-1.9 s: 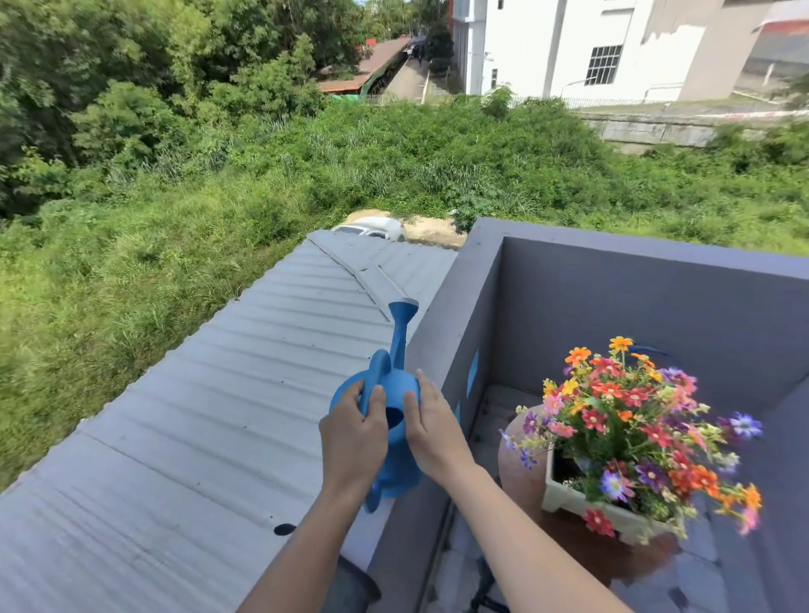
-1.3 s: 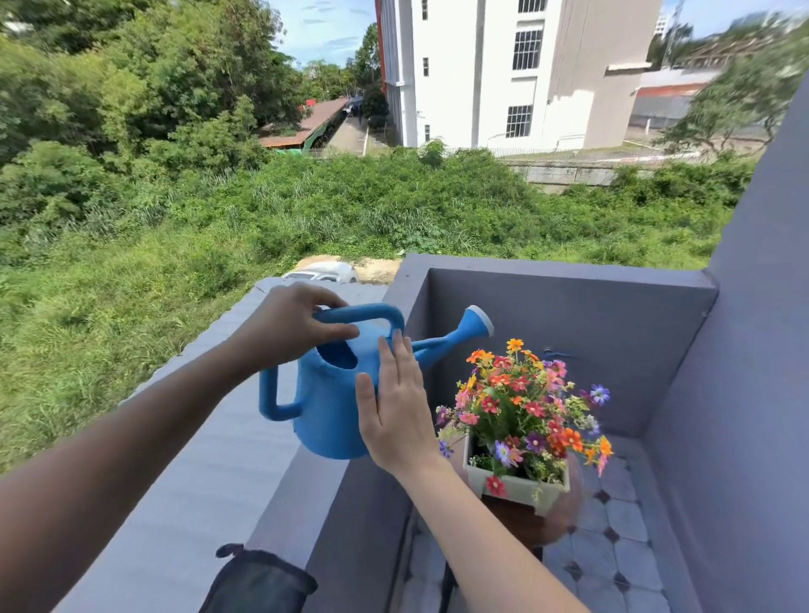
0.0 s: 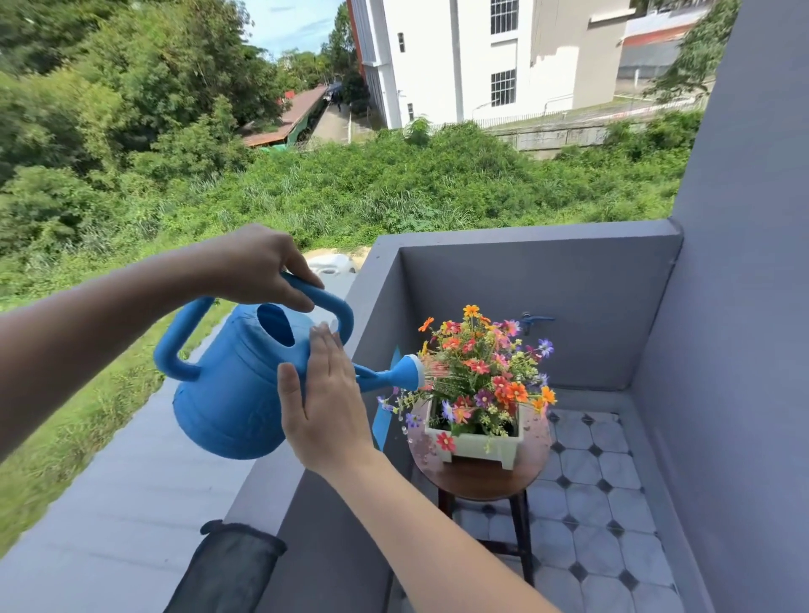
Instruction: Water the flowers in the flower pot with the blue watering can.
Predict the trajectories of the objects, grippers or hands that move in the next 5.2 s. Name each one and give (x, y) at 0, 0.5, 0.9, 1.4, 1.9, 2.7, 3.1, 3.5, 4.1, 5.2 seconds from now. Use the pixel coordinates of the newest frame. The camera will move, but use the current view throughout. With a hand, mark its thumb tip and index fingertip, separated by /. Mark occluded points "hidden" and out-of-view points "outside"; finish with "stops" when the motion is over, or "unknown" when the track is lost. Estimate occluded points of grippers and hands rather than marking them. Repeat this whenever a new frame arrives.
blue watering can: (247, 377) (281, 361) (219, 373) (240, 363) (183, 391) (248, 313) (241, 327) (229, 316) (235, 317) (213, 374)
left hand: (322, 304)/(329, 288) (350, 280)/(356, 264) (305, 296)/(314, 282) (324, 286)/(334, 274) (287, 310)/(300, 299) (314, 237)/(316, 229) (317, 246)/(324, 239) (307, 237)/(312, 230) (314, 233)/(321, 224) (314, 287)/(326, 278)
right hand: (283, 363)/(316, 325) (307, 342)/(340, 301) (256, 358)/(291, 322) (280, 346)/(310, 311) (232, 376)/(267, 333) (291, 294)/(312, 264) (286, 303)/(309, 267) (281, 296)/(308, 261) (284, 295)/(317, 258) (270, 350)/(307, 303)

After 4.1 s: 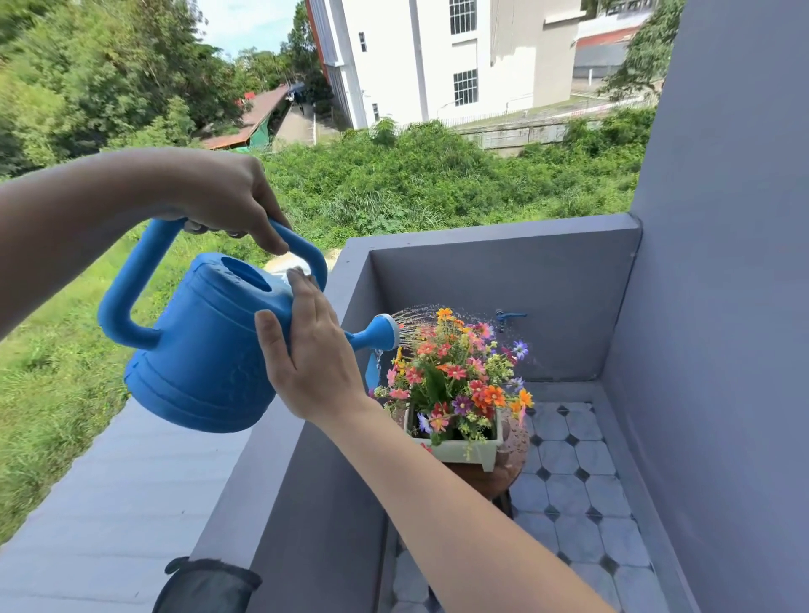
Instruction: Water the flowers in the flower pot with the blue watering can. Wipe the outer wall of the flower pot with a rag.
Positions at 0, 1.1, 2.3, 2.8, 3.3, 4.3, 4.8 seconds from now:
blue watering can: (212, 341) (193, 402) (244, 376) (186, 381) (258, 406) (260, 425) (278, 447)
left hand: (290, 251)/(297, 241) (294, 306)/(306, 296) (321, 279)/(326, 272) (266, 283)/(272, 274) (301, 307)/(311, 292) (218, 394)/(217, 391) (243, 421)/(238, 419)
right hand: (263, 315)/(294, 275) (253, 375)/(287, 322) (290, 340)/(324, 294) (243, 347)/(278, 300) (281, 372)/(314, 315) (267, 393)/(287, 372) (288, 418)/(300, 397)

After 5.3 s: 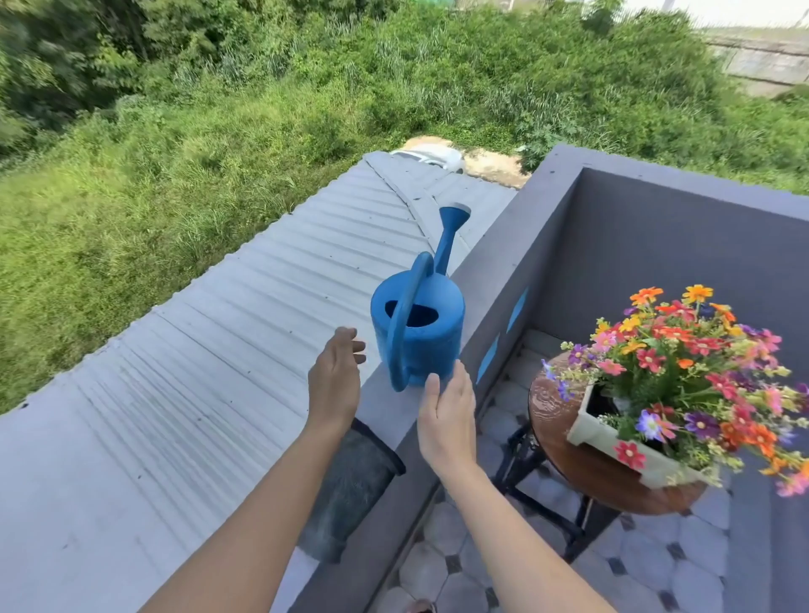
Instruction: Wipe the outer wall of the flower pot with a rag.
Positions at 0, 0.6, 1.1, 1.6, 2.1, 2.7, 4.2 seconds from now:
white flower pot with colorful flowers: (667, 399) (667, 399) (667, 399) (667, 399) (654, 383) (668, 340) (678, 317)
dark gray rag: (351, 487) (337, 460) (376, 445) (533, 454) (558, 406) (588, 366) (617, 327)
left hand: (343, 327)/(362, 331) (338, 435)/(317, 436) (371, 415)/(357, 436) (515, 418)/(519, 425) (554, 358)/(556, 368) (587, 325)/(587, 340) (607, 350)/(604, 327)
right hand: (432, 376)/(456, 358) (363, 439)/(384, 411) (402, 419)/(409, 415) (576, 469)/(585, 461) (679, 424)/(679, 415) (682, 361)/(672, 379) (697, 342)/(684, 355)

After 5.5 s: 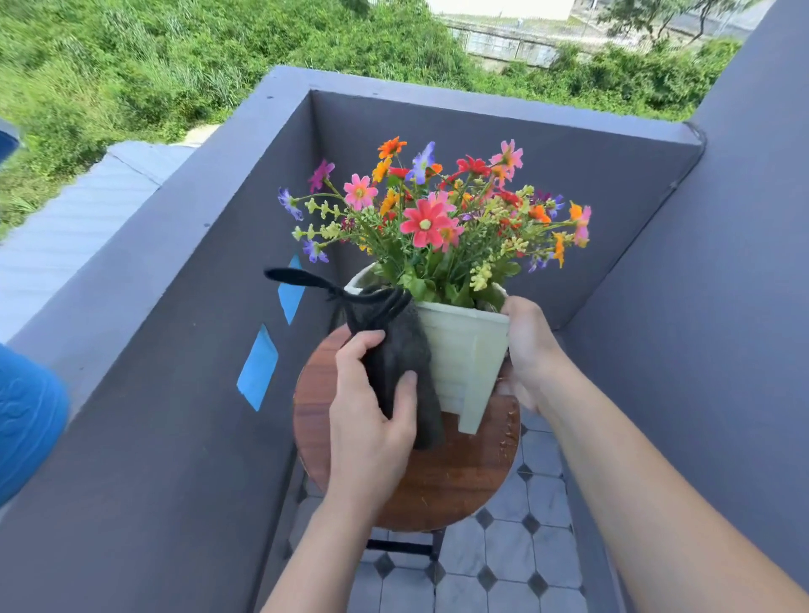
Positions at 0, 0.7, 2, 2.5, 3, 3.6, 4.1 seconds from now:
white flower pot with colorful flowers: (434, 289) (433, 287) (438, 289) (443, 295) (441, 289) (456, 297) (446, 306)
dark gray rag: (397, 356) (393, 336) (358, 379) (379, 403) (362, 393) (384, 398) (369, 343)
left hand: (402, 373)/(390, 336) (392, 374)/(397, 324) (357, 338)/(339, 302) (361, 310)/(356, 315) (361, 301)/(351, 322) (388, 310)/(388, 314) (361, 324)/(347, 278)
right hand: (488, 310)/(477, 320) (496, 317)/(477, 324) (508, 321)/(485, 332) (453, 315)/(534, 333) (453, 311)/(556, 324) (438, 325)/(541, 341) (493, 364)/(517, 337)

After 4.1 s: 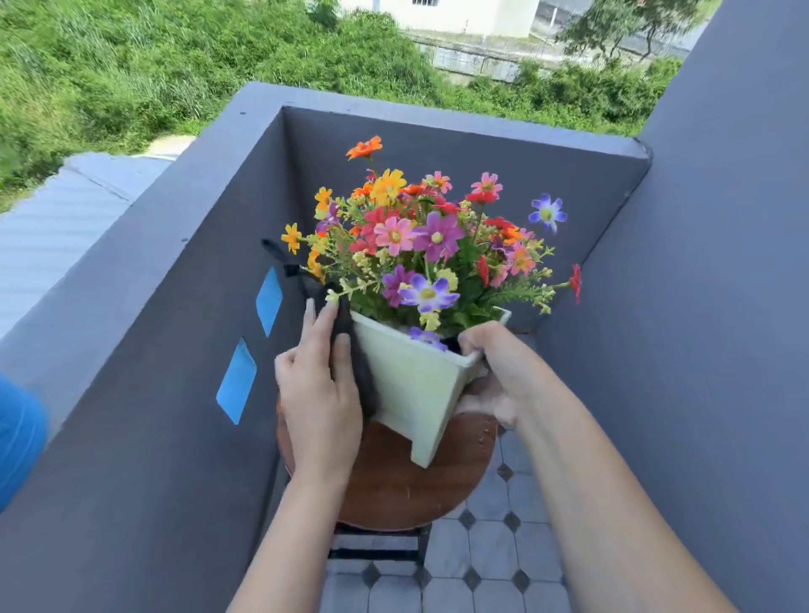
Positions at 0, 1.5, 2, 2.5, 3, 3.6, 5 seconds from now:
white flower pot with colorful flowers: (423, 316) (412, 311) (408, 312) (417, 319) (419, 326) (416, 329) (453, 322)
dark gray rag: (351, 354) (426, 388) (410, 403) (319, 374) (332, 418) (348, 423) (393, 339)
left hand: (343, 336)/(329, 292) (396, 430)/(422, 382) (401, 443)/(421, 401) (309, 325)/(321, 309) (335, 318)/(334, 360) (329, 327)/(316, 363) (416, 379)/(414, 324)
right hand: (468, 369)/(489, 342) (471, 342)/(470, 345) (466, 356)/(452, 356) (476, 362)/(482, 368) (473, 356)/(475, 360) (473, 349)/(471, 349) (489, 343)/(529, 339)

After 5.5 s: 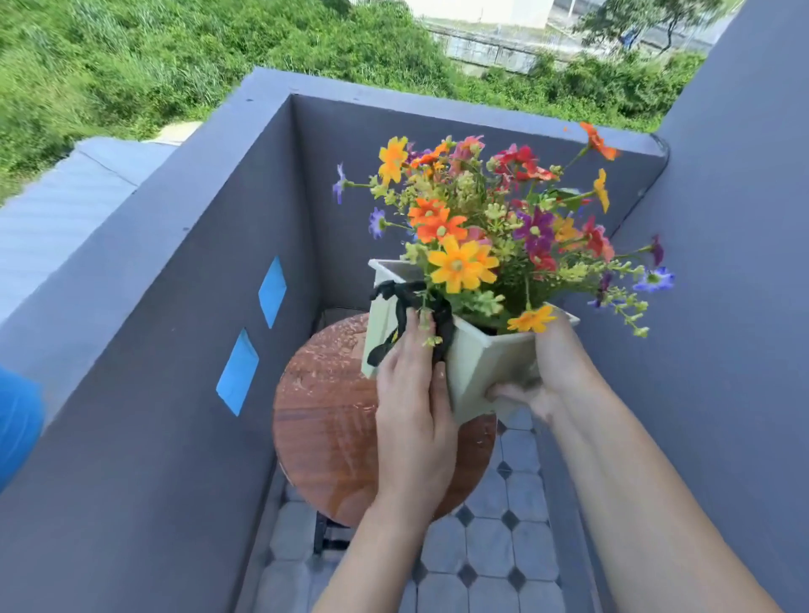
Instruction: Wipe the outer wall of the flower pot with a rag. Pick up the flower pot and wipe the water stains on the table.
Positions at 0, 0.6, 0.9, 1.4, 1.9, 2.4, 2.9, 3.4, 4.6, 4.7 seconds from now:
white flower pot with colorful flowers: (474, 288) (550, 247) (551, 259) (545, 266) (556, 268) (559, 261) (541, 258) (542, 256) (535, 250) (548, 247)
dark gray rag: (415, 322) (476, 376) (416, 373) (401, 440) (381, 470) (416, 458) (433, 393) (368, 352) (323, 487) (330, 499)
left hand: (427, 354)/(421, 305) (483, 374)/(476, 334) (395, 399)/(401, 389) (416, 471)/(379, 442) (455, 533)/(433, 497) (470, 477)/(470, 449) (479, 384)/(464, 352) (400, 338)/(376, 313) (384, 481)/(317, 460) (397, 497)/(318, 464)
right hand: (518, 315)/(523, 326) (600, 282)/(585, 293) (601, 296)/(596, 303) (584, 311)/(602, 316) (593, 316)/(612, 323) (592, 306)/(618, 313) (568, 296)/(608, 303) (559, 296)/(607, 304) (553, 301)/(610, 315) (563, 299)/(621, 315)

